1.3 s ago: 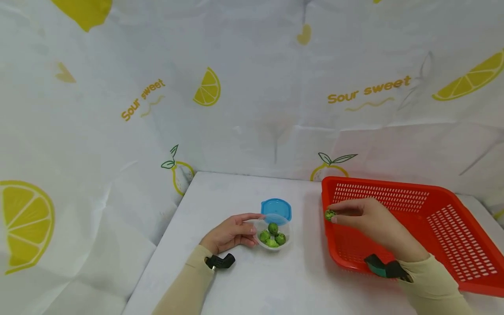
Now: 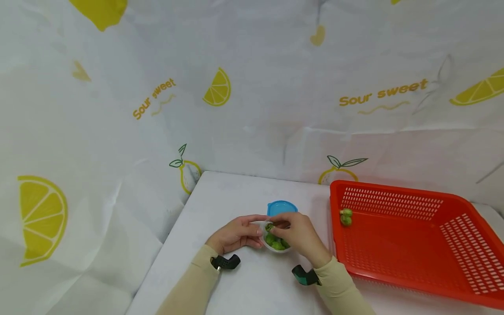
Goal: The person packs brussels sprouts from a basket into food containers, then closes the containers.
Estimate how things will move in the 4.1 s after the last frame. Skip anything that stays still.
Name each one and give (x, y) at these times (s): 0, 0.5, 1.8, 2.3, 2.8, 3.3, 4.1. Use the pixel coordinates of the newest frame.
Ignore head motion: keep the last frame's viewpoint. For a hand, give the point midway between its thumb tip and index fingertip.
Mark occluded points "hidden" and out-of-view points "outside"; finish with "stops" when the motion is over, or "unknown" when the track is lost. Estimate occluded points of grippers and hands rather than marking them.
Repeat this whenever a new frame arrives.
right hand: (277, 228) (276, 226) (359, 206) (359, 209) (356, 213) (355, 215) (364, 212)

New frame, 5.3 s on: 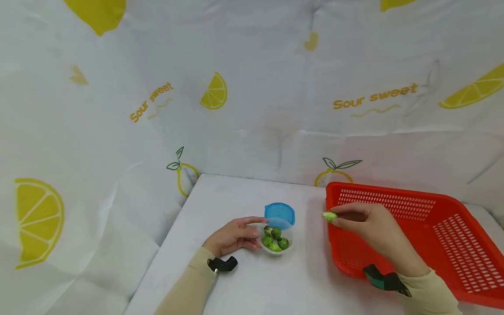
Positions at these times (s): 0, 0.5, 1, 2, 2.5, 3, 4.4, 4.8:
small pale green brussels sprout: (329, 216) (282, 225) (269, 235) (271, 239) (274, 242) stops
right hand: (336, 218) (290, 228) (277, 237) (274, 241) (284, 234) (339, 210) (349, 220) (347, 222)

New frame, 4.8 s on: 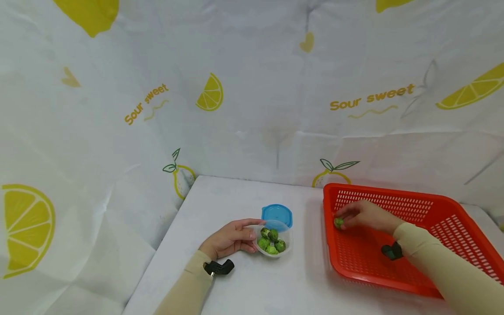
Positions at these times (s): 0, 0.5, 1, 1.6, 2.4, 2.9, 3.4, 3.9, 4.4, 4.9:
round green brussels sprout: (339, 223) (339, 222) (348, 216) (353, 214) (295, 214) (275, 230) (274, 234) (273, 238) stops
left hand: (265, 230) (265, 231) (265, 230) (264, 230) (264, 230) (264, 229) (265, 229) (265, 230) (264, 229) (258, 207)
right hand: (344, 223) (344, 223) (353, 217) (357, 216) (300, 214) (281, 229) (280, 235) (281, 237) (289, 210) (301, 208)

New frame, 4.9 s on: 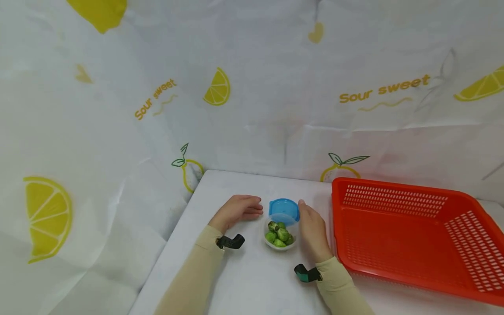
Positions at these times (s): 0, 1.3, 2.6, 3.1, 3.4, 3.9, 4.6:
blue plastic container lid: (283, 210) (282, 205) (278, 222) (279, 227) stops
left hand: (266, 202) (274, 197) (270, 214) (271, 222) stops
right hand: (309, 203) (308, 201) (301, 227) (300, 230) (299, 231) (301, 228) (300, 225)

